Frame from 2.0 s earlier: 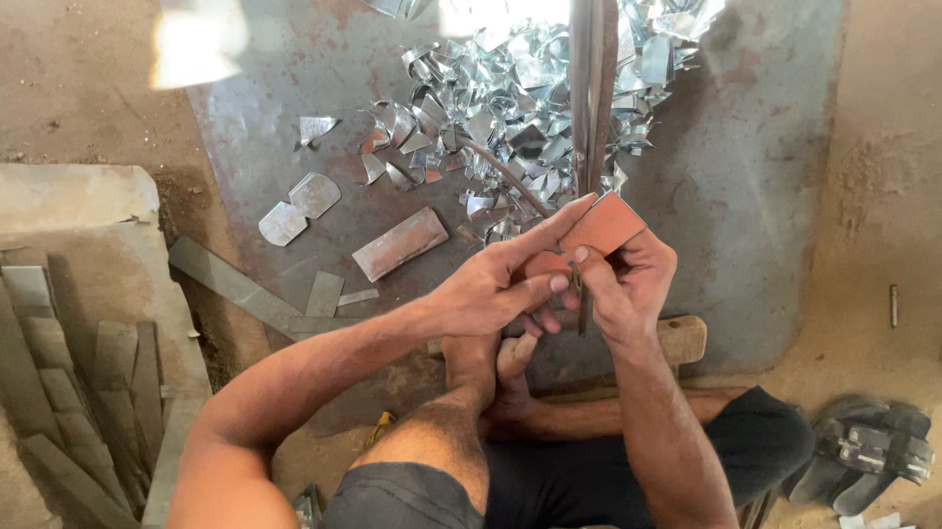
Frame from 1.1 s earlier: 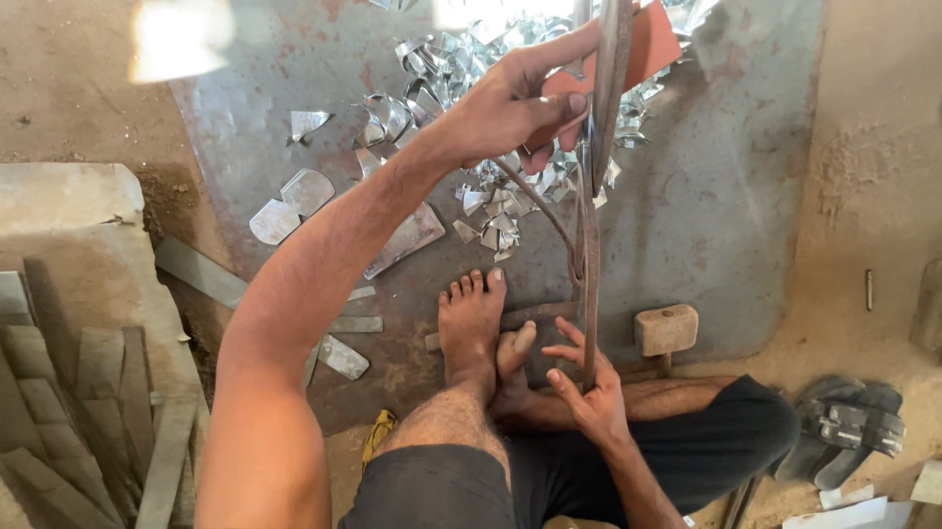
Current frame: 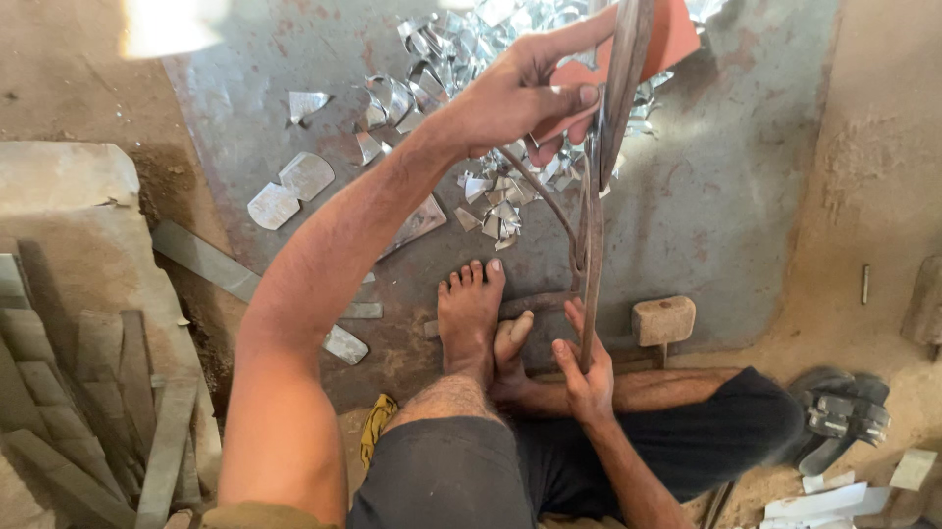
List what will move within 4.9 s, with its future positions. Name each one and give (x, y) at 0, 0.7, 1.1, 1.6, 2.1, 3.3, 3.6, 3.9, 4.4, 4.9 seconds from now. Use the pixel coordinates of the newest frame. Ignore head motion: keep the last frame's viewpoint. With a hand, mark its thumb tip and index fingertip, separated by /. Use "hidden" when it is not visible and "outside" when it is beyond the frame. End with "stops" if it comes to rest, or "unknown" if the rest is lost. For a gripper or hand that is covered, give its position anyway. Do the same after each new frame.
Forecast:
orange notched template: (626, 59) (627, 73) (639, 83) (601, 321) (602, 273) (636, 259) (627, 255) (615, 246) (622, 154) (629, 69)
large long-handled metal shears: (603, 154) (603, 156) (608, 150) (601, 132) (601, 132) (601, 132) (601, 132) (601, 132) (601, 132) (604, 160)
left hand: (594, 94)/(629, 6) (591, 109)/(617, 28) (595, 103)/(621, 29) (529, 308)/(601, 284) (535, 242)/(496, 173) (584, 293)/(605, 181) (580, 320)/(613, 194) (574, 289)/(598, 195) outside/(530, 13) (592, 88)/(625, 18)
right hand: (559, 342)/(573, 305) (563, 351)/(555, 335) (552, 339)/(553, 330) (598, 340)/(623, 287) (592, 273)/(588, 260) (597, 248)/(597, 230) (605, 241)/(609, 225) (600, 235)/(602, 221) (552, 334)/(592, 286) (553, 361)/(551, 339)

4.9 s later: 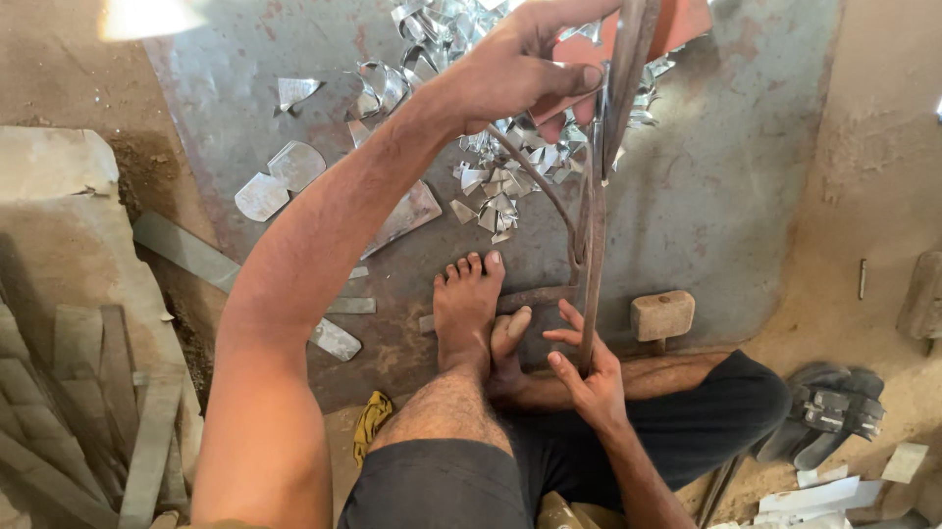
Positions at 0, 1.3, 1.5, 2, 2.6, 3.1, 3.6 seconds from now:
orange notched template: (640, 41) (635, 42) (635, 56) (632, 57) (454, 251) (396, 246) (396, 246)
notched silver sheet-metal piece: hidden hidden hidden hidden hidden (369, 200) (526, 234)
left hand: (594, 73)/(628, 1) (599, 85)/(635, 4) (601, 100)/(633, 12) (594, 99)/(622, 16) (442, 285)/(452, 229) (347, 205)/(365, 176) (492, 193)/(514, 161)
right hand: (551, 358)/(549, 335) (566, 313)/(576, 285) (554, 337)/(543, 333) (542, 336)/(552, 320) (468, 254)/(458, 246) (473, 244)/(477, 220) (543, 243)/(534, 234)

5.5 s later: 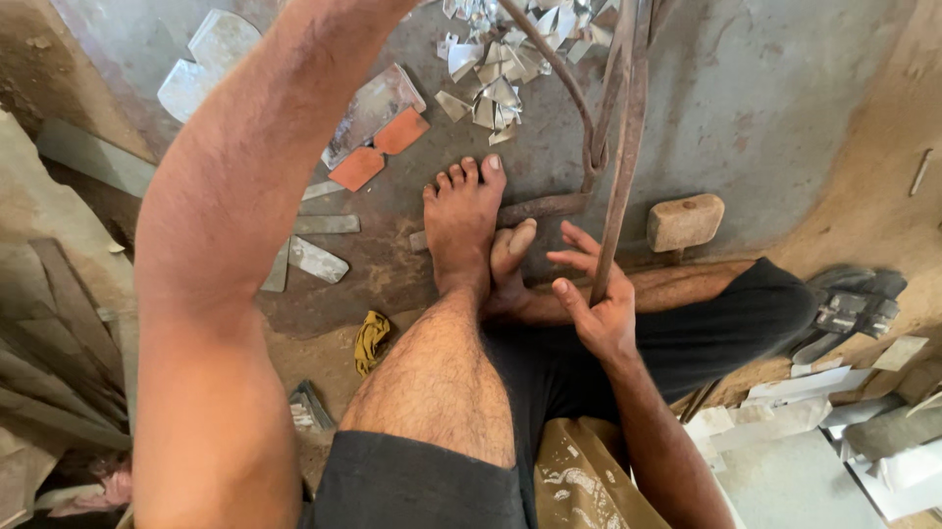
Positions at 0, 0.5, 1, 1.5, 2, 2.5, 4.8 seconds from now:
notched silver sheet-metal piece: hidden hidden outside (211, 330) (209, 307) (325, 177) (342, 159)
large long-handled metal shears: (630, 88) (634, 74) (603, 12) outside stops
right hand: (555, 283)/(555, 255) (559, 274)/(568, 233) (564, 153)/(619, 105) (579, 195)/(625, 134) (644, 131)/(647, 116) outside outside

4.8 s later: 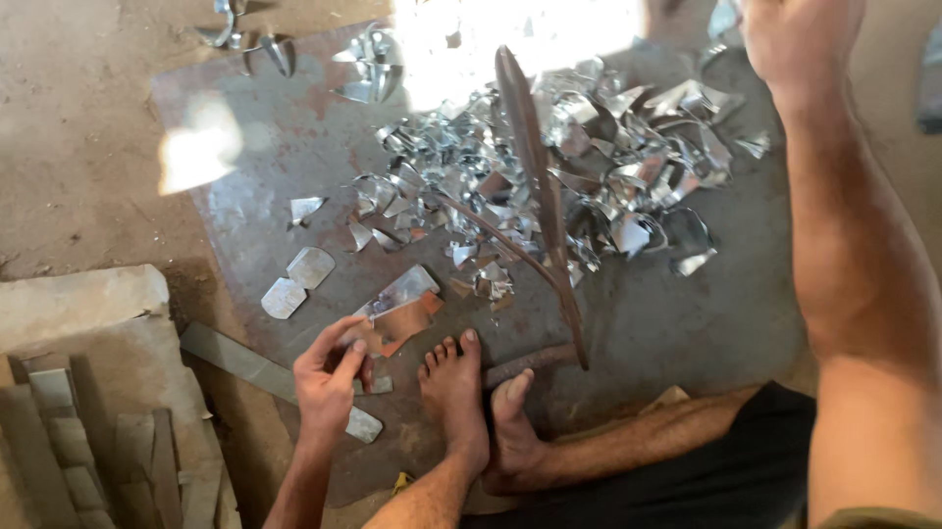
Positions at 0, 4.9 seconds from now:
large long-handled metal shears: (542, 198) (581, 238)
right hand: (751, 8)/(757, 4) (572, 371)/(577, 346)

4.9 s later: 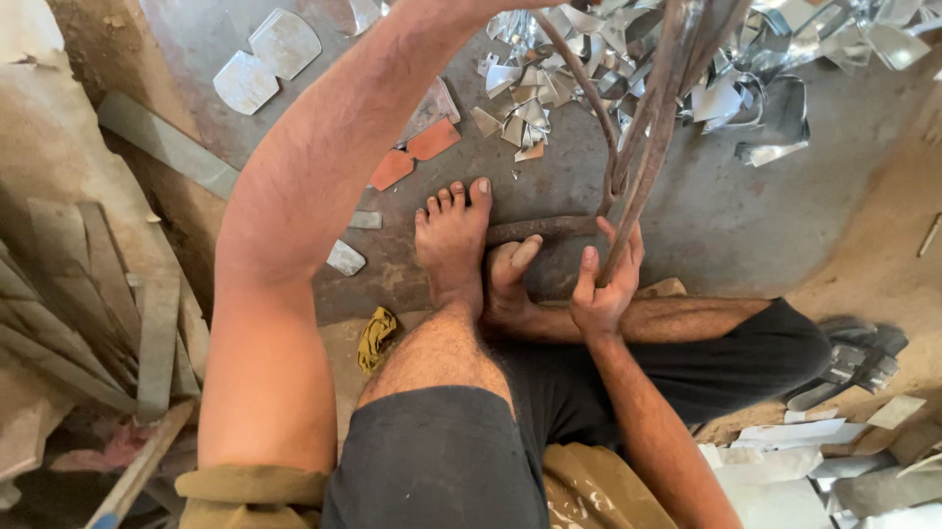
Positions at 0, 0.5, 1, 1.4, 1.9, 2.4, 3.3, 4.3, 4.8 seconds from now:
notched silver sheet-metal piece: hidden hidden hidden (509, 121) (530, 144) (540, 148) hidden outside (541, 8)
large long-handled metal shears: (662, 88) (666, 91) (660, 86) (660, 86) (660, 86) (660, 86) (674, 47) (676, 77) (685, 79)
right hand: (587, 246)/(598, 220) (563, 300)/(564, 290) (571, 286)/(636, 250) (546, 225)/(558, 201) (523, 180)/(529, 174) (528, 182)/(536, 174) (561, 304)/(578, 284) (562, 295)/(575, 288) (529, 214)/(554, 167)

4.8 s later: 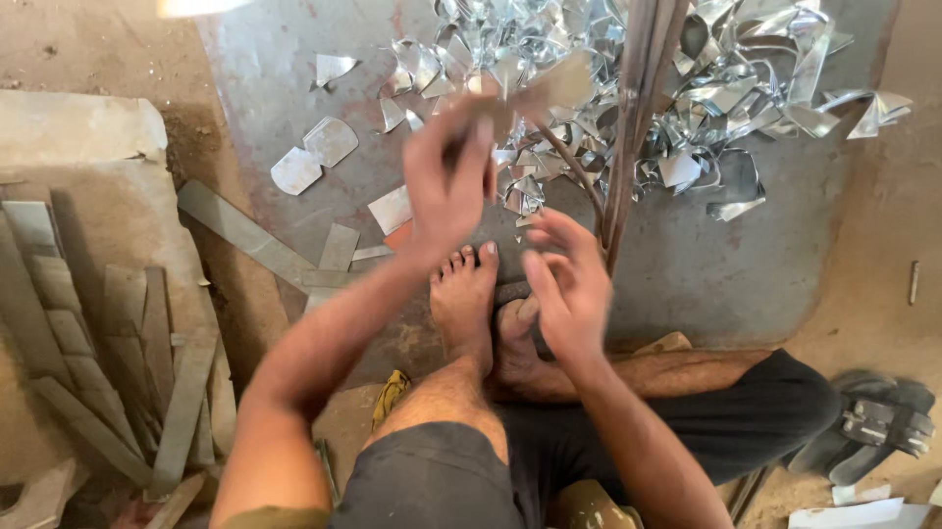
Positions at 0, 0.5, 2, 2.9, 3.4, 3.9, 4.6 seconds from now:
notched silver sheet-metal piece: (527, 100) (494, 216) (499, 219) (503, 227) (505, 228) (508, 230) (490, 252)
left hand: (482, 123)/(494, 106) (471, 246)/(480, 213) (474, 249)/(486, 215) (483, 247)/(490, 220) (481, 251)/(491, 224) (484, 256)/(490, 227) (469, 255)/(488, 236)
right hand: (531, 261)/(549, 221) (488, 241)/(494, 243) (491, 236)/(495, 239) (492, 241)/(497, 240) (496, 241)/(497, 241) (493, 249)/(498, 250) (514, 259)/(502, 221)

